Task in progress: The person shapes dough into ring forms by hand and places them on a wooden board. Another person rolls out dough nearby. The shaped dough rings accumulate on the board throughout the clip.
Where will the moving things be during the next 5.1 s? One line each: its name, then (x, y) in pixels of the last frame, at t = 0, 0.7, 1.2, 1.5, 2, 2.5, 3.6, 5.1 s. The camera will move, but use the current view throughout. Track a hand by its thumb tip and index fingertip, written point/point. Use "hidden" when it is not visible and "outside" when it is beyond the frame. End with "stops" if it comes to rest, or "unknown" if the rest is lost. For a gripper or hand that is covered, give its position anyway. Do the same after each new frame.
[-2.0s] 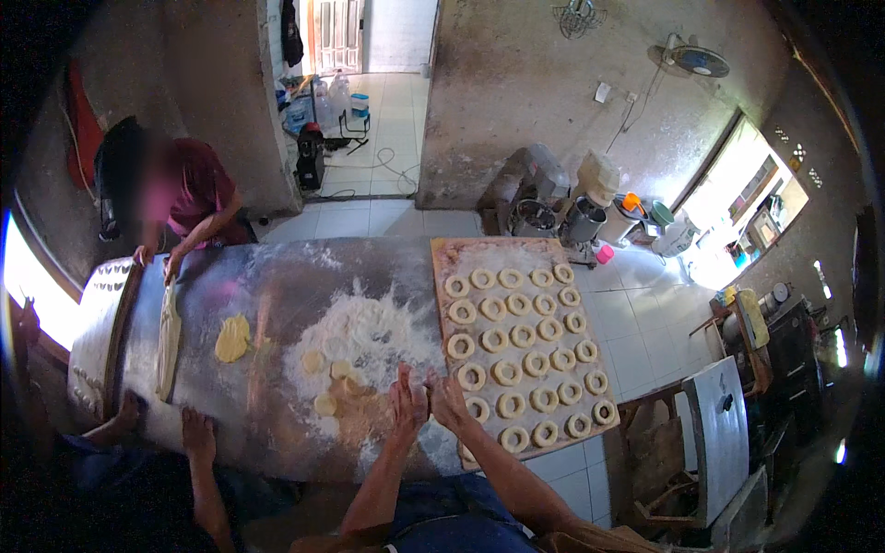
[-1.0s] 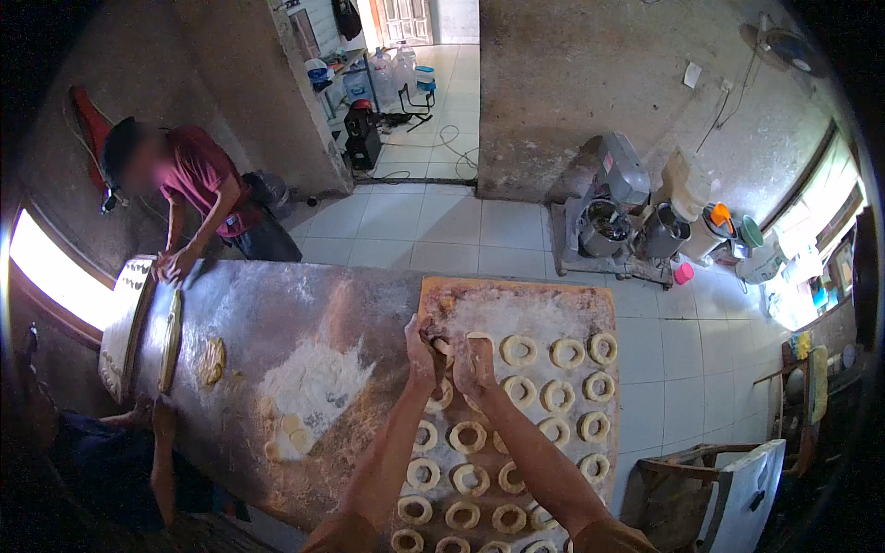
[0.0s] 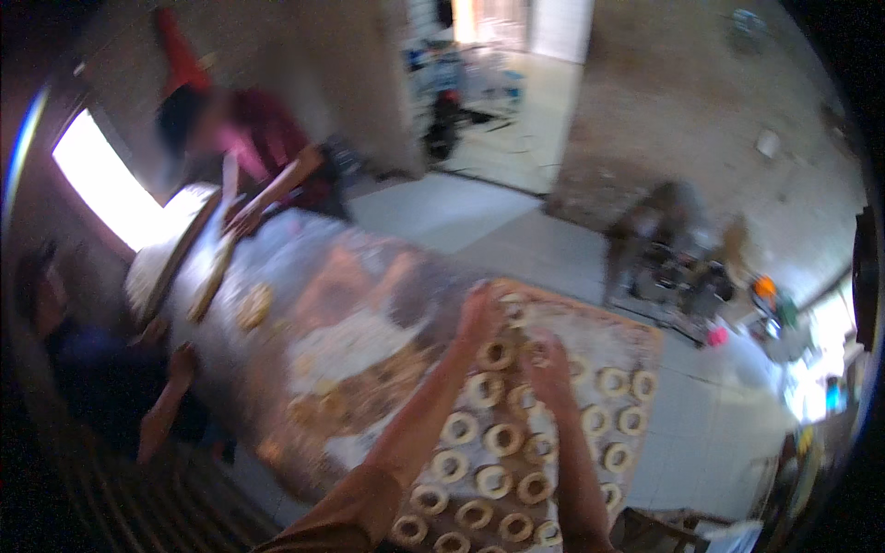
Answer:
dough ring: (333, 406) (333, 400) (318, 414) (331, 420) (397, 425) (482, 411) (553, 326) (553, 326)
dough ring: (318, 378) (318, 378) (318, 378) (318, 378) (318, 378) (318, 378) (318, 378) (315, 420)
left hand: (495, 307)/(488, 294) (318, 393)/(318, 379) (308, 418)/(314, 408) (312, 428)/(313, 409) (368, 395)/(384, 412) (457, 378)/(473, 382) (470, 347)/(453, 328) (298, 424)/(302, 407)
right hand: (527, 357)/(542, 335) (342, 410)/(352, 396) (308, 423)/(323, 397) (347, 410)/(347, 404) (403, 412)/(399, 418) (500, 399)/(482, 415) (564, 336)/(577, 325) (332, 403)/(328, 402)

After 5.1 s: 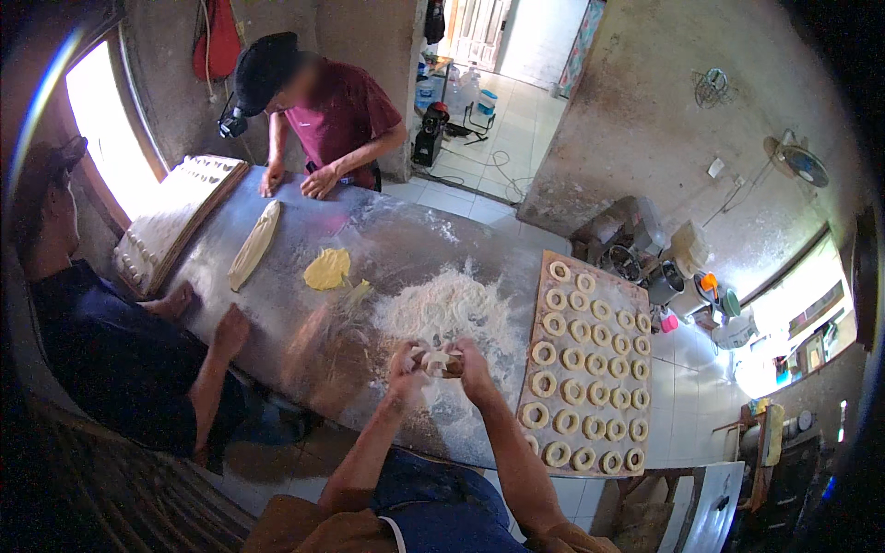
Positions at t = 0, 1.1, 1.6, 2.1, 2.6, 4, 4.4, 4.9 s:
dough ring: (440, 362) (554, 343) (599, 311) (602, 289) stops
dough ring: (440, 356) (440, 356) (440, 356) (440, 356) (440, 356) (460, 376) (485, 374) (532, 362)
left hand: (429, 366)/(429, 350) (538, 322)/(543, 323) (578, 291)/(582, 299) (570, 284)/(566, 268) (522, 331)/(514, 314) (440, 371)/(441, 362) (467, 352)/(476, 367) (518, 343)/(524, 354)
right hand: (455, 343)/(441, 347) (570, 327)/(556, 342) (608, 298)/(598, 305) (602, 302)/(607, 291) (602, 325)/(605, 312) (486, 354)/(465, 369) (500, 348)/(480, 371) (542, 346)/(529, 353)

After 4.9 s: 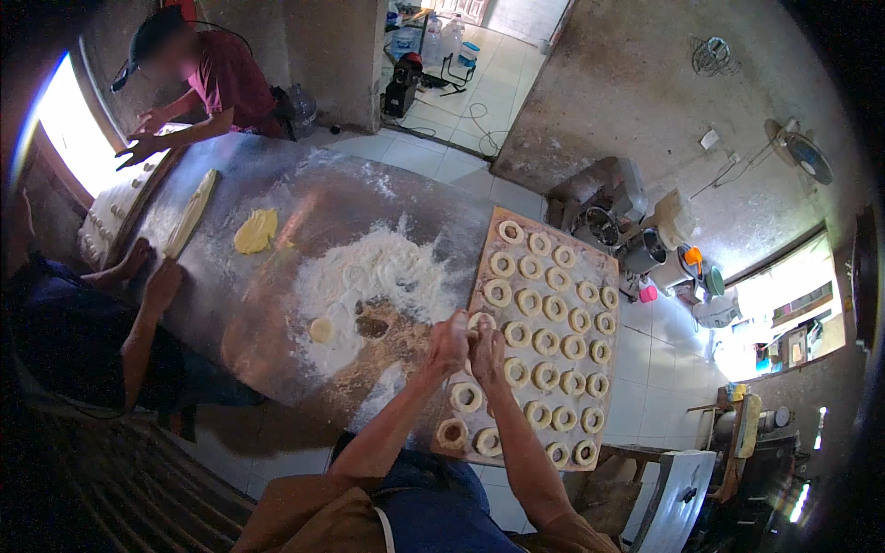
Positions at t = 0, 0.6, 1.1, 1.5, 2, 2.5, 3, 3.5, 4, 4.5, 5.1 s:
dough ring: (472, 336) (544, 316) (583, 286) (591, 269) stops
dough ring: (322, 330) (322, 330) (322, 330) (322, 330) (323, 332) (323, 334) (368, 338) (372, 358) (395, 342) (473, 326) (576, 308)
left hand: (455, 314)/(461, 327) (529, 290)/(535, 294) (574, 261)/(573, 272) (571, 252)/(564, 238) (538, 271)/(533, 252) (321, 342)/(311, 325) (361, 344)/(364, 334) (367, 364)/(363, 337) (382, 324)/(389, 334) (457, 303)/(469, 310) (550, 284)/(557, 294)
right hand: (484, 320)/(471, 326) (565, 297)/(553, 318) (594, 275)/(580, 281) (596, 282)/(611, 269) (589, 283)/(594, 271) (482, 353)/(481, 345) (373, 346)/(377, 331) (389, 329)/(376, 329) (408, 320)/(397, 333) (494, 316)/(480, 326) (601, 296)/(581, 314)

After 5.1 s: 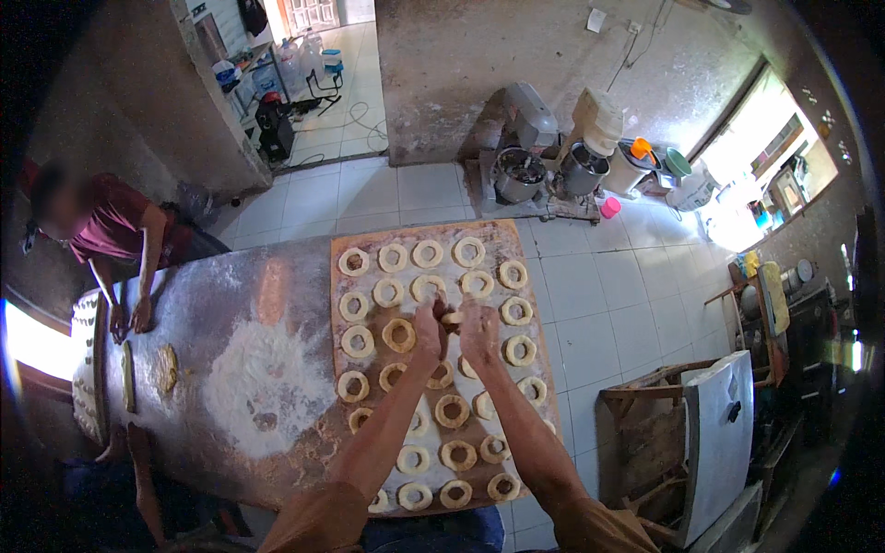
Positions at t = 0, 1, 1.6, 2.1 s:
dough ring: (451, 318) (505, 241) stops
left hand: (424, 294)/(440, 300) (483, 227)/(468, 218) (465, 251)/(457, 233) (459, 254)/(457, 232)
right hand: (470, 294)/(459, 324) (515, 250)/(535, 235) (564, 355)/(568, 343) (561, 447)/(555, 450)

